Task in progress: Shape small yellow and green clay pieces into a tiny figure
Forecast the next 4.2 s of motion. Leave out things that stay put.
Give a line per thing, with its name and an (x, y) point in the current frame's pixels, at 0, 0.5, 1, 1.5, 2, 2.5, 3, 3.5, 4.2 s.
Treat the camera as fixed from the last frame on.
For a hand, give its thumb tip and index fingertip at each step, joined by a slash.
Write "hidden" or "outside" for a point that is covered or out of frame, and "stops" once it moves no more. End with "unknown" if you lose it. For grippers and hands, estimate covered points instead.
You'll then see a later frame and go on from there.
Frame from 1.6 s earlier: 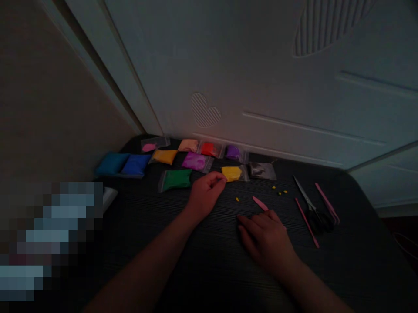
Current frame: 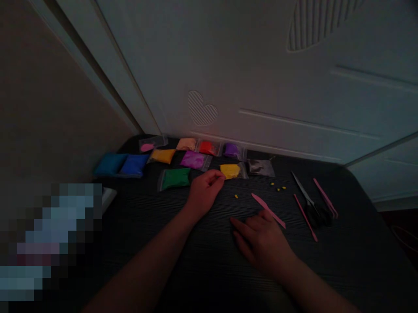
right hand: (240, 233)/(232, 219) (240, 232)/(233, 218) (242, 226)/(234, 213) (240, 229)/(232, 215) (239, 231)/(230, 217) (239, 230)/(232, 215) (243, 217)/(241, 209) (243, 212)/(240, 212) (243, 222)/(241, 218)

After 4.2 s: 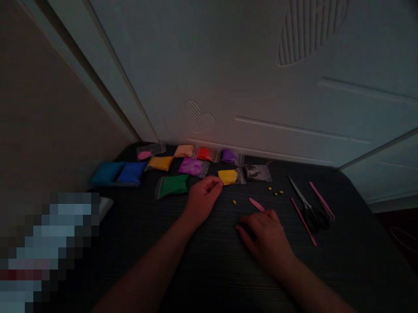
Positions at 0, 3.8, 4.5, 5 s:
right hand: (242, 228)/(240, 224) (253, 227)/(243, 223) stops

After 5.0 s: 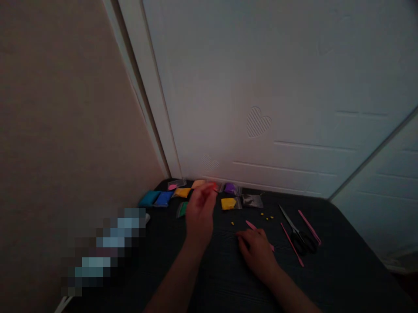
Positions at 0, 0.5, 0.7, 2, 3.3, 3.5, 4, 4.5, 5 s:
left hand: (214, 191)/(214, 184) (230, 213)/(234, 211) (229, 216)/(233, 212) (227, 213)/(230, 212) (226, 213)/(230, 214) (224, 213)/(226, 215) stops
right hand: (243, 236)/(236, 235) (242, 237)/(236, 236) (242, 237)/(235, 235) (241, 238)/(234, 234) (240, 242)/(235, 236) (241, 238)/(235, 234) (242, 241)/(236, 232) (236, 248)/(230, 237) (238, 243)/(234, 234)

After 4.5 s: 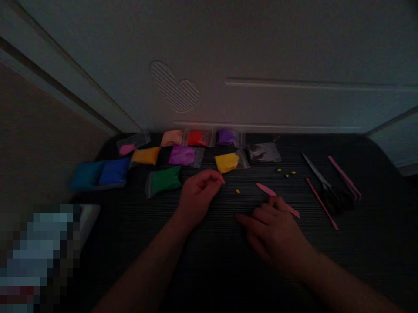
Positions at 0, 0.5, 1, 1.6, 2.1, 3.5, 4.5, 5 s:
bag of green clay: (165, 180) (165, 180) (165, 180) (165, 180) (165, 180) (165, 180) (165, 180) (149, 190)
left hand: (219, 183)/(223, 185) (220, 183)/(225, 185) (220, 183)/(224, 185) (221, 184)/(225, 185) (220, 184)/(226, 186) (221, 184)/(226, 185) (196, 168)/(198, 166) (186, 162)/(190, 162)
right hand: (248, 231)/(236, 217) (250, 225)/(240, 211) (248, 231)/(236, 216) (249, 225)/(240, 209) (251, 220)/(241, 206) (248, 220)/(242, 211) (248, 226)/(237, 212) (248, 225)/(238, 210)

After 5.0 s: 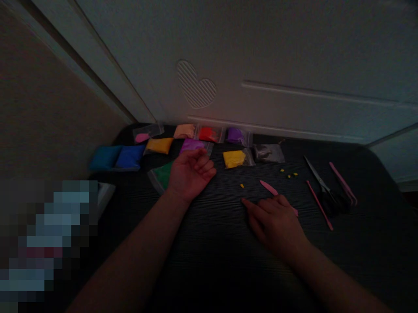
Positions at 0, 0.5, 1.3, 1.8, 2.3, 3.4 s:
bag of green clay: (162, 176) (163, 176) (163, 176) (152, 165) (156, 161) (159, 159)
left hand: (200, 153)/(204, 153) (201, 152)/(205, 153) (207, 159)/(211, 164) (194, 154)/(193, 158) (202, 156)/(197, 165) (224, 165)/(226, 170)
right hand: (251, 216)/(242, 202) (251, 218)/(241, 204) (252, 216)/(242, 203) (251, 223)/(241, 210) (251, 225)/(241, 213) (245, 208)/(241, 206)

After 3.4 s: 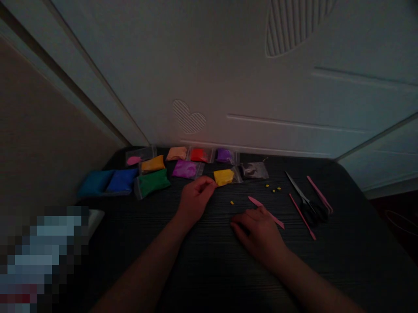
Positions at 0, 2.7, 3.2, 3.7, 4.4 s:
right hand: (236, 225)/(232, 223) (249, 228)/(242, 226) stops

